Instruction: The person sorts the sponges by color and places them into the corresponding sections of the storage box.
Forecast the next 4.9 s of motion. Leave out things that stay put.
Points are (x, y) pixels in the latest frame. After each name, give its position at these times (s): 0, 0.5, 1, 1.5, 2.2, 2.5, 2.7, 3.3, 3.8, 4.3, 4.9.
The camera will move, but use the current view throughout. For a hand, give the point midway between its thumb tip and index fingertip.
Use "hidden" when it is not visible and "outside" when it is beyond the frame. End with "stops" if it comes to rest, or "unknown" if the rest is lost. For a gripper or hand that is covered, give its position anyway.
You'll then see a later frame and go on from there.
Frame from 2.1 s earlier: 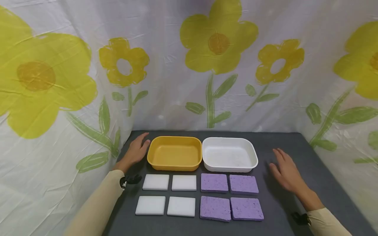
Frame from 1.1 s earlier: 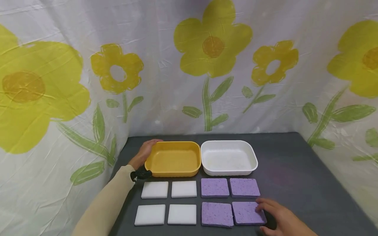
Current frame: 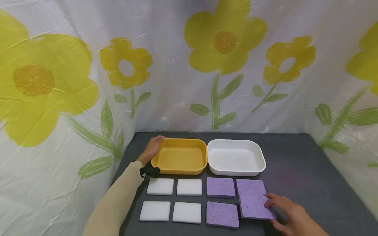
purple sponge: (258, 206) (240, 174) (210, 152) (188, 150) (172, 156) (169, 157) stops
right hand: (261, 213) (246, 184) (214, 157) (191, 152) (174, 157) (171, 159) (171, 159) (185, 152) (211, 145) (241, 154) (268, 170)

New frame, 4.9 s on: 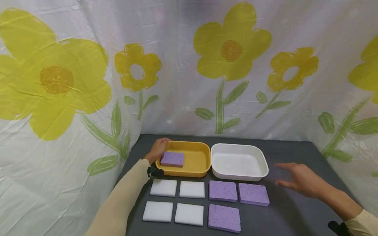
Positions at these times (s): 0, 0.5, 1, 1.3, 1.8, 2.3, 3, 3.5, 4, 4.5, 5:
purple sponge: (254, 194) (254, 194) (254, 194) (253, 192) (255, 194) (262, 195) (262, 176) (232, 163) (206, 154) (193, 152) (181, 153)
right hand: (270, 174) (267, 197) (261, 197) (259, 195) (257, 194) (262, 194) (263, 174) (235, 161) (209, 153) (197, 151) (186, 152)

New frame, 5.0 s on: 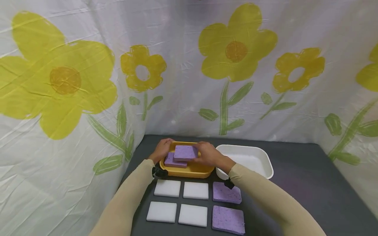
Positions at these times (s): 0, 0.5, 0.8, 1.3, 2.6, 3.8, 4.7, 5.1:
purple sponge: (185, 153) (179, 153) (178, 154) stops
right hand: (189, 152) (182, 154) (181, 155) (180, 157) (208, 152) (239, 167) (241, 196) (237, 208)

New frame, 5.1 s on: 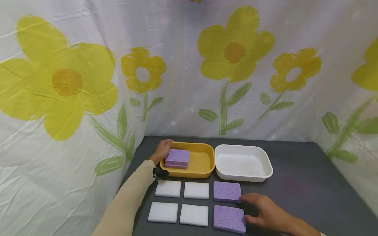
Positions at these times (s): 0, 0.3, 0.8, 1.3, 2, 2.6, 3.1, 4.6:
purple sponge: (229, 219) (229, 219) (230, 219) (231, 218) (230, 198) (226, 168) (218, 158) (199, 160)
right hand: (237, 207) (236, 214) (233, 221) (234, 218) (236, 197) (231, 168) (222, 158) (202, 161)

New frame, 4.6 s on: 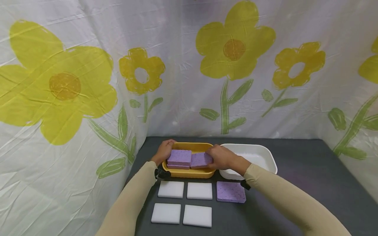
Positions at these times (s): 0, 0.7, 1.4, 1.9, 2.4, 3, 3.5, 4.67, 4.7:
right hand: (204, 161) (204, 163) (206, 159) (217, 159) (227, 166) (238, 180) (241, 192) (236, 194) (236, 193)

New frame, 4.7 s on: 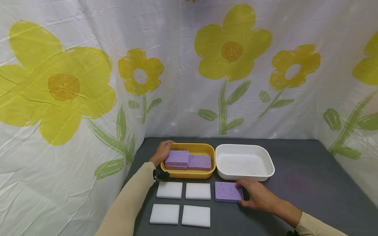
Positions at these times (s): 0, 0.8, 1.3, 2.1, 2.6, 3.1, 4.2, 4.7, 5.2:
purple sponge: (229, 192) (230, 188) (228, 171) (211, 157) (206, 157) (203, 158) (200, 159) stops
right hand: (234, 193) (235, 188) (233, 172) (216, 158) (210, 157) (206, 159) (202, 159) (202, 158) (228, 149)

